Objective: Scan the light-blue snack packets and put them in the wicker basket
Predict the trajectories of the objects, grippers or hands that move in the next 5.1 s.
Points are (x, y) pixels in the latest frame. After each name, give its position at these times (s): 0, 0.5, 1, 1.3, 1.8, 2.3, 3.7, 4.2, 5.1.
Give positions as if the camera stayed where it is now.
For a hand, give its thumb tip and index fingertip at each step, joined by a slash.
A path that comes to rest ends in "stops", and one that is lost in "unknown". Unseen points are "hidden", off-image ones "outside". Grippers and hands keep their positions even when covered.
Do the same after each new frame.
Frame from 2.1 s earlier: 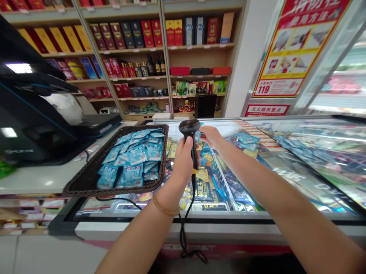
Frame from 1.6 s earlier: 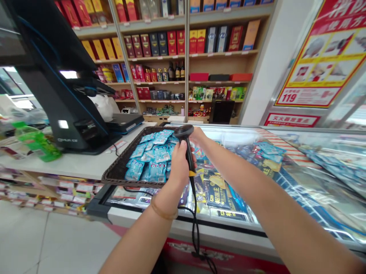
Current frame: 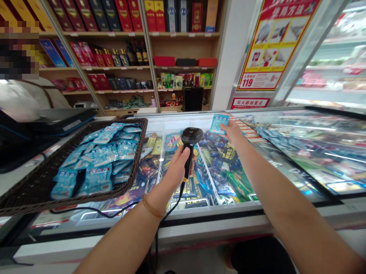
black barcode scanner: (190, 148) (193, 151) (195, 151) (195, 151) (152, 132) (116, 138) (186, 147) (200, 150) (199, 151)
light-blue snack packet: (220, 123) (204, 120) (204, 120) (203, 121) (145, 123) (54, 131) hidden hidden hidden
light-blue snack packet: hidden hidden hidden hidden (224, 131) (224, 131) (222, 130) (217, 125) (215, 125)
left hand: (191, 146)/(192, 150) (195, 151)/(195, 154) (197, 153)/(197, 155) (197, 153)/(196, 155) (151, 127)/(159, 139) (111, 128)/(126, 139) (187, 145)/(187, 151) (203, 152)/(201, 154) (201, 152)/(199, 152)
right hand: (219, 125)/(221, 124) (205, 120)/(211, 122) (204, 121)/(211, 123) (204, 121)/(210, 124) (161, 120)/(169, 123) (123, 122)/(133, 123) (218, 124)/(218, 124) (213, 118)/(208, 121) (212, 119)/(208, 122)

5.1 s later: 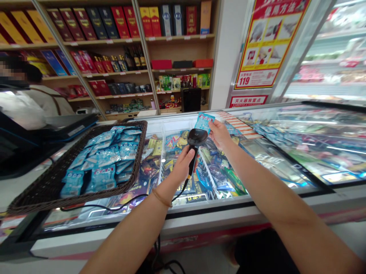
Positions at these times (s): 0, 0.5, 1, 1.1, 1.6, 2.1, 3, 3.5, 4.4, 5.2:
black barcode scanner: (195, 148) (201, 148) (202, 149) (202, 150) (160, 134) (80, 141) (162, 132) (177, 140) (185, 142) (201, 145)
light-blue snack packet: (204, 123) (215, 121) (215, 121) (214, 121) (186, 128) (97, 123) hidden hidden hidden hidden
light-blue snack packet: hidden hidden hidden hidden (226, 129) (226, 129) (226, 129) (226, 129) hidden (212, 119)
left hand: (197, 149)/(196, 150) (200, 154)/(203, 154) (199, 154)/(202, 155) (199, 154)/(203, 153) (159, 129)/(164, 139) (68, 133)/(90, 139) (159, 125)/(166, 136) (178, 134)/(179, 142) (186, 138)/(187, 146) (201, 147)/(202, 151)
right hand: (207, 119)/(204, 122) (218, 115)/(215, 120) (216, 116)/(215, 118) (216, 116)/(215, 119) (195, 125)/(196, 126) (125, 120)/(127, 118) (195, 131)/(193, 128) (221, 138)/(224, 136) unknown

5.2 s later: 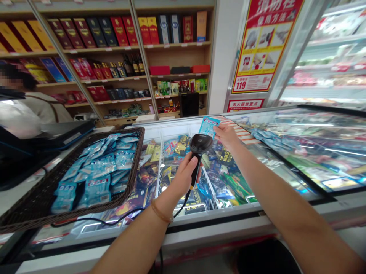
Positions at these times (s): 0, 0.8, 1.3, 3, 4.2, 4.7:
black barcode scanner: (198, 154) (200, 155) (158, 142) (182, 149) (192, 154) (196, 155)
light-blue snack packet: (209, 127) (208, 128) (182, 131) hidden hidden hidden
left hand: (198, 157)/(200, 160) (200, 158)/(201, 161) (158, 137)/(163, 147) (184, 145)/(185, 151) (192, 154)/(192, 157) (196, 157)/(198, 158)
right hand: (211, 127)/(211, 128) (210, 128)/(210, 129) (185, 128)/(188, 128) (206, 138)/(204, 140) (205, 131)/(209, 132) (206, 127)/(208, 131)

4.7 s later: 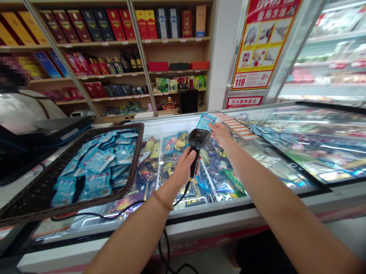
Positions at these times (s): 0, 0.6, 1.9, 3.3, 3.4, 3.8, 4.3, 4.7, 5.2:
black barcode scanner: (197, 148) (197, 149) (135, 146) (184, 148) (182, 147) (180, 147) (176, 146) (179, 147) (185, 149)
pile of light-blue snack packets: (267, 133) (267, 133) (267, 133) (243, 133) (240, 133) (227, 133) (225, 136) (225, 139) (231, 138)
left hand: (197, 151)/(198, 152) (198, 151)/(199, 151) (129, 140)/(141, 147) (184, 147)/(185, 153) (184, 147)/(185, 152) (180, 147)/(182, 150) (175, 144)/(180, 151) (179, 145)/(181, 151) (185, 148)/(187, 151)
right hand: (206, 122)/(208, 127) (206, 123)/(208, 128) (157, 130)/(159, 128) (245, 138)/(242, 132) unknown

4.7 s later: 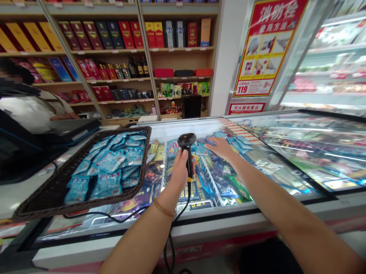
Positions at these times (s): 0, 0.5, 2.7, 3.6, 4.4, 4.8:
black barcode scanner: (188, 151) (194, 153) (133, 147) (188, 153) (194, 154) (204, 155)
light-blue snack packet: hidden hidden hidden (241, 142) (222, 134) (210, 130)
left hand: (188, 148)/(190, 154) (195, 151)/(195, 155) (128, 141)/(140, 147) (190, 150)/(189, 157) (196, 153)/(196, 158) (205, 156)/(204, 160)

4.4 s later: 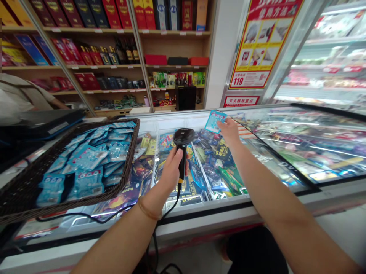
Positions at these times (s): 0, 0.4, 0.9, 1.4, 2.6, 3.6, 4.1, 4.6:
black barcode scanner: (183, 148) (193, 150) (191, 149) (183, 147) (87, 136) (179, 143) stops
light-blue snack packet: (214, 128) (202, 123) (202, 122) (200, 129) hidden hidden hidden hidden
light-blue snack packet: hidden hidden hidden hidden hidden (232, 135) (231, 131) (229, 126)
left hand: (185, 148)/(185, 153) (193, 151)/(194, 155) (192, 151)/(192, 155) (184, 148)/(185, 153) (76, 127)/(94, 133) (180, 138)/(180, 145) (180, 139)/(181, 147) (183, 140)/(183, 147)

